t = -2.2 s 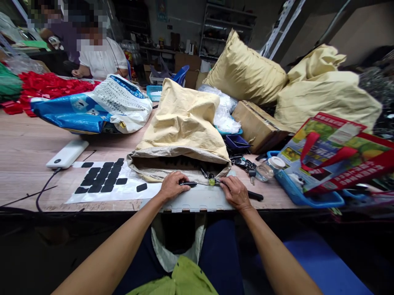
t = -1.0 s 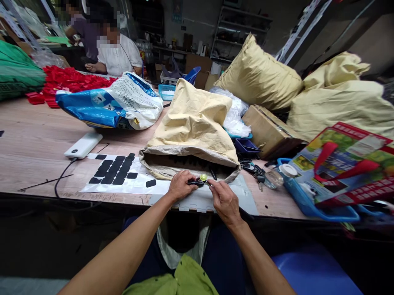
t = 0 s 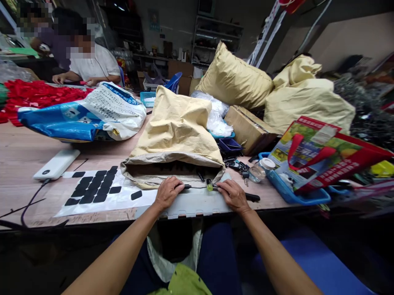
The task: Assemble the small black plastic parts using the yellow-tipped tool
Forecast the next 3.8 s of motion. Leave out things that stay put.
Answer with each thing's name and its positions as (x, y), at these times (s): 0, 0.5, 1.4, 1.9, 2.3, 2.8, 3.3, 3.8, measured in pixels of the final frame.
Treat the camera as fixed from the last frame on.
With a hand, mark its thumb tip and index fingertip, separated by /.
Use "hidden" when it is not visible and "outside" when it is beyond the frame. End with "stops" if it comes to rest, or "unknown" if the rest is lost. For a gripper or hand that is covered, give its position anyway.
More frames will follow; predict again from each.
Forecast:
small yellow-tipped hammer: (231, 193) (232, 191) (232, 191) (232, 192) (232, 192) (205, 191) (207, 194) (232, 188)
black plastic pen barrel: (183, 187) (185, 198) hidden hidden hidden hidden hidden hidden
left hand: (184, 185)/(183, 188) (185, 199)/(186, 202) (197, 175)/(202, 172) (186, 191)/(185, 188) stops
right hand: (220, 188)/(217, 185) (220, 189)/(220, 187) (220, 189)/(221, 187) (221, 189)/(221, 188) (221, 187)/(219, 187) (198, 189)/(193, 183) (202, 191)/(198, 186) (222, 185)/(220, 184)

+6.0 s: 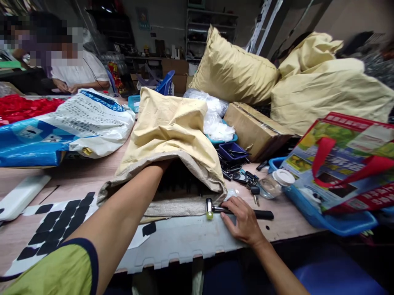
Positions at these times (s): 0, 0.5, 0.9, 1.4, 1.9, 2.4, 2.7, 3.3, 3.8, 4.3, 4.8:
small yellow-tipped hammer: (238, 212) (238, 212) (238, 212) (238, 212) (238, 212) (238, 212) (238, 212) (238, 212) (235, 219) (223, 231) (198, 236)
bunch of black plastic pen barrels: hidden hidden (183, 199) (174, 187) stops
black plastic pen barrel: hidden hidden (172, 214) (172, 218) (172, 218) (172, 218) (172, 218) (174, 215) (170, 223) stops
right hand: (224, 213)/(222, 208) (223, 212)/(222, 208) (223, 212)/(223, 207) (200, 185)/(196, 172) (201, 173)/(198, 162) (204, 174)/(198, 164) (204, 174)/(198, 165) (218, 193)/(216, 179) (227, 214)/(228, 212) (214, 228)/(209, 212) (197, 235)/(185, 219)

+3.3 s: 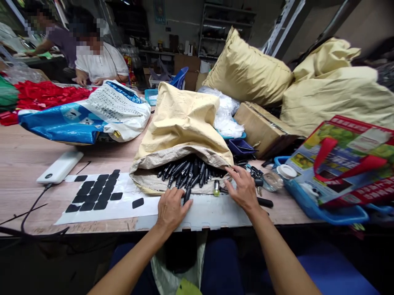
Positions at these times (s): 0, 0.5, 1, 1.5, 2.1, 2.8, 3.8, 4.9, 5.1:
small yellow-tipped hammer: (243, 196) (240, 204) (229, 210) (208, 211) (234, 199) stops
black plastic pen barrel: (187, 195) (183, 202) (184, 201) (185, 201) (184, 201) (183, 198) (183, 202) hidden hidden
left hand: (189, 200)/(184, 197) (188, 204)/(186, 198) (188, 205)/(186, 199) (189, 204)/(187, 199) (186, 203)/(186, 199) (182, 195)/(181, 204) (185, 200)/(183, 205) (191, 193)/(191, 192) (180, 166)/(179, 165)
right hand: (227, 180)/(225, 168) (233, 199)/(234, 198) (222, 206)/(219, 194) (208, 210)/(198, 197) (223, 195)/(221, 191) stops

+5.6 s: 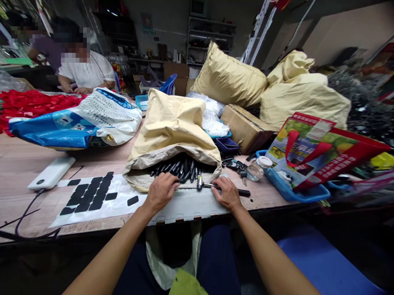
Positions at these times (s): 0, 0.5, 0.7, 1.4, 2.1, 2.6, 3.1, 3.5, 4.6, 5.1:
small yellow-tipped hammer: (222, 188) (222, 188) (222, 188) (222, 188) (222, 188) (222, 189) (204, 198) (202, 203) (223, 191) (224, 192)
black plastic pen barrel: (174, 182) (180, 194) (179, 194) (179, 194) (179, 194) (179, 193) (179, 194) (179, 194) (179, 194) (181, 252)
left hand: (178, 182)/(177, 181) (182, 196)/(183, 192) (182, 196)/(182, 192) (182, 196)/(182, 192) (182, 196)/(182, 192) (182, 196)/(181, 192) (182, 197)/(182, 192) (182, 196)/(183, 192) (182, 196)/(182, 193) (183, 255)/(185, 252)
right hand: (213, 187)/(213, 185) (213, 187)/(213, 185) (213, 187)/(213, 185) (214, 187)/(213, 185) (214, 187)/(213, 185) (213, 187)/(212, 183) (200, 196)/(196, 189) (197, 199)/(191, 192) (215, 189)/(212, 186) (215, 189)/(212, 186)

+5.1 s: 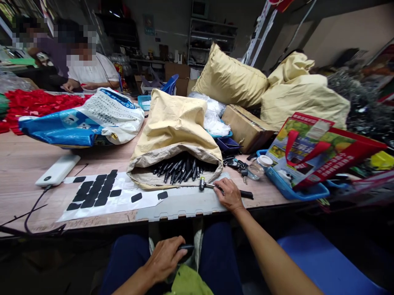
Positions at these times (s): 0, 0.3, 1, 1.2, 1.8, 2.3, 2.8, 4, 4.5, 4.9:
small yellow-tipped hammer: (225, 190) (225, 190) (225, 190) (225, 190) (226, 191) (202, 196) (215, 191) (223, 187) stops
black plastic pen barrel: hidden hidden (178, 165) (178, 177) (181, 191) (179, 190) (181, 190) hidden hidden hidden
black plastic pen barrel: hidden hidden hidden hidden hidden hidden hidden hidden (175, 165) (176, 180)
left hand: (186, 251)/(188, 248) (193, 250)/(197, 243) (180, 164)/(177, 165) (180, 178)/(178, 176) (183, 193)/(183, 189) (182, 192)/(182, 189) (182, 192)/(182, 189) (185, 197)/(186, 194) (176, 167)/(175, 168) (179, 182)/(179, 180)
right hand: (216, 187)/(214, 185) (216, 187)/(214, 185) (216, 188)/(214, 185) (216, 188)/(214, 185) (215, 187)/(212, 185) (197, 192)/(192, 186) (208, 189)/(203, 184) (213, 187)/(212, 184) stops

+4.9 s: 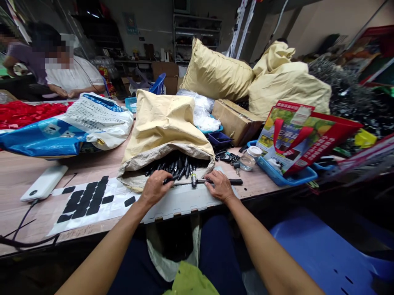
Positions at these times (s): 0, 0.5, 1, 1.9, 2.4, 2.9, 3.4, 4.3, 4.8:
small yellow-tipped hammer: (216, 181) (216, 181) (215, 184) (207, 186) (215, 185) stops
black plastic pen barrel: (169, 179) (175, 190) (176, 189) (176, 189) (176, 190) (177, 190) (178, 193) stops
left hand: (171, 181)/(172, 178) (178, 191)/(177, 187) (178, 191)/(177, 187) (178, 191)/(177, 187) (178, 191)/(178, 188) (177, 192)/(180, 187) (175, 194)/(181, 192) stops
right hand: (207, 182)/(205, 179) (206, 182)/(205, 179) (205, 181)/(202, 179) (199, 184)/(195, 179) (197, 184)/(194, 177) (178, 193)/(184, 191) (179, 195)/(183, 196) (181, 199)/(184, 196) (181, 195)/(184, 199)

